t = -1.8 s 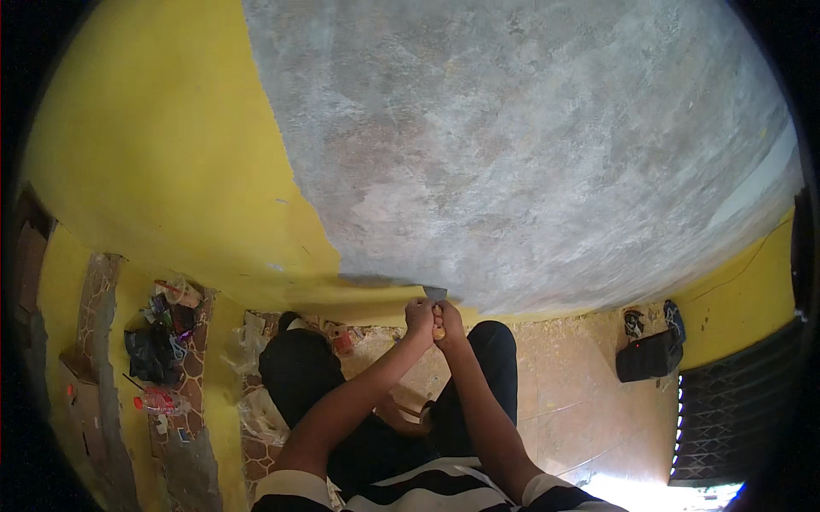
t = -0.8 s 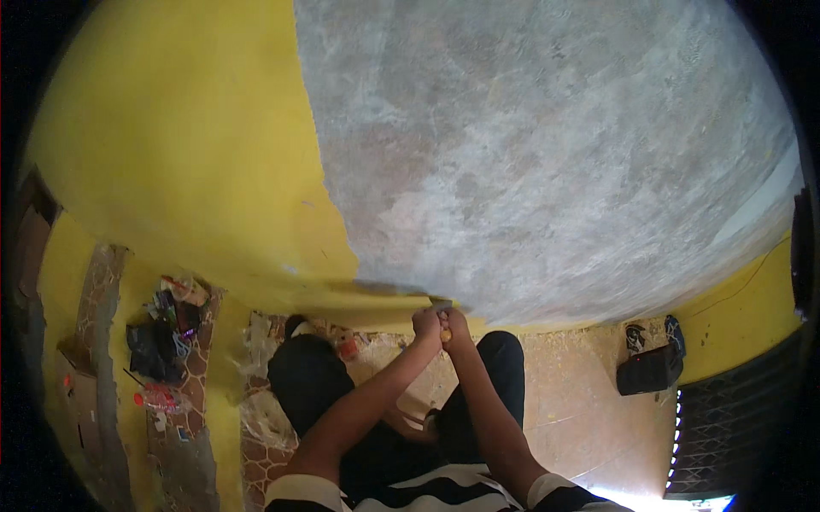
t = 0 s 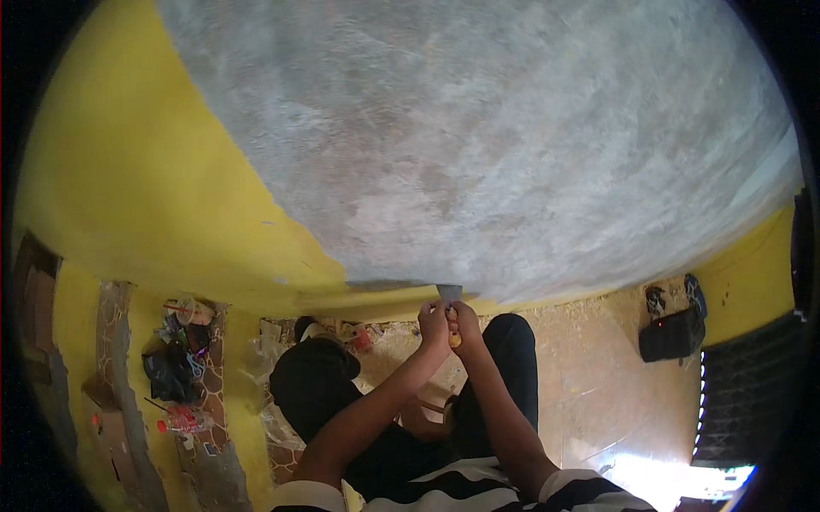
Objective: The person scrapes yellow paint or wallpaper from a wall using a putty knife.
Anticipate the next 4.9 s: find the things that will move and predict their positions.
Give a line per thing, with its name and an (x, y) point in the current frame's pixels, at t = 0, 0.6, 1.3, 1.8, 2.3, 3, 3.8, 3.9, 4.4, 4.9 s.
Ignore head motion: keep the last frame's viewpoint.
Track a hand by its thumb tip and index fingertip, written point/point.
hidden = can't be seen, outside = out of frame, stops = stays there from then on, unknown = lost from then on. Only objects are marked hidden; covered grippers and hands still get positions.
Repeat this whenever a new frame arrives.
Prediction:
left hand: (444, 302)/(445, 307) (446, 299)/(445, 303) (436, 298)/(436, 303) (440, 300)/(441, 305) (439, 300)/(439, 302) (435, 299)/(436, 304) stops
right hand: (454, 302)/(454, 311) (453, 300)/(451, 309) (446, 300)/(443, 306) (449, 301)/(446, 308) (447, 298)/(446, 306) (445, 297)/(443, 304) stops

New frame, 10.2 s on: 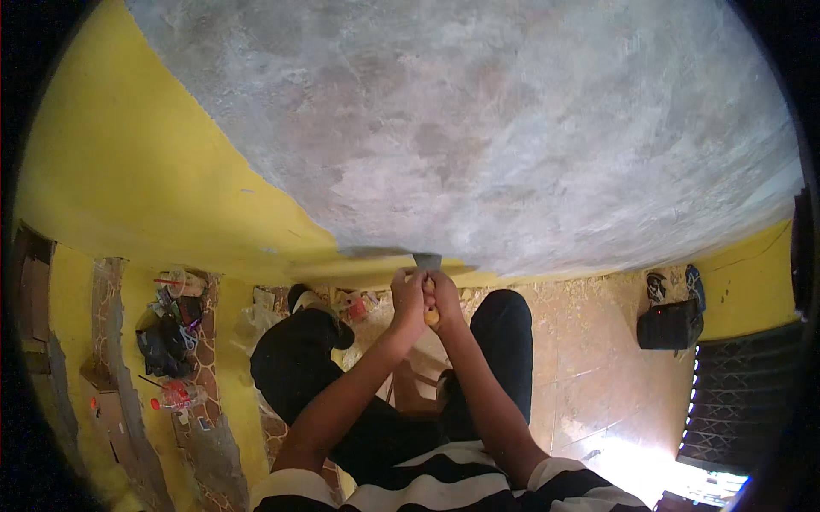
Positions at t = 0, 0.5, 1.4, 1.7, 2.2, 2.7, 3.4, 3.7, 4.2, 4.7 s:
putty knife with yellow handle: (429, 285) (429, 285) (426, 286) (431, 289) (429, 286) (443, 289) (445, 288) (447, 288) (479, 284) (483, 286)
left hand: (421, 273)/(422, 274) (422, 270)/(421, 275) (421, 274)/(423, 278) (428, 274)/(429, 276) (422, 273)/(421, 276) (435, 272)/(434, 277) (444, 274)/(443, 281) (441, 274)/(439, 280) (479, 274)/(476, 279) (478, 280)/(473, 286)
right hand: (430, 271)/(429, 280) (429, 271)/(430, 282) (432, 273)/(428, 282) (437, 273)/(432, 281) (429, 272)/(431, 282) (443, 273)/(442, 280) (451, 276)/(448, 284) (448, 273)/(446, 280) (480, 274)/(480, 281) (486, 278)/(476, 281)

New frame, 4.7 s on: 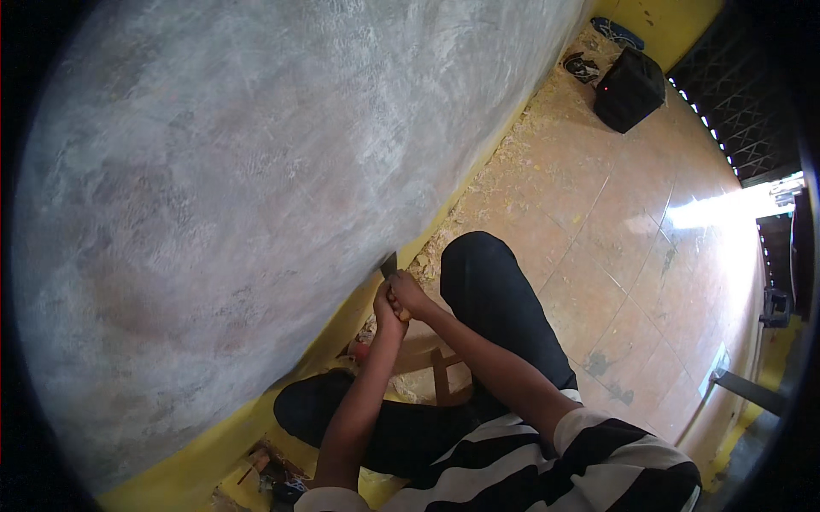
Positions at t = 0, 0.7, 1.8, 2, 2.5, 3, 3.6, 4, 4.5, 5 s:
putty knife with yellow handle: (395, 284) (403, 279) (388, 294) (393, 290) (389, 291) (400, 288) (410, 267) (388, 294) (380, 309) (361, 329)
left hand: (387, 282)/(386, 294) (397, 272)/(396, 282) (382, 290)/(382, 301) (385, 284)/(386, 294) (381, 283)/(381, 294) (395, 285)/(396, 292) (404, 264)/(405, 272) (381, 289)/(383, 297) (370, 306)/(375, 310) (347, 329)/(354, 333)
right hand: (389, 278)/(386, 285) (400, 272)/(397, 279) (385, 285)/(383, 292) (390, 280)/(386, 289) (386, 281)/(385, 291) (397, 282)/(394, 290) (408, 260)/(406, 269) (387, 289)/(383, 295) (375, 302)/(375, 311) (356, 314)/(359, 324)

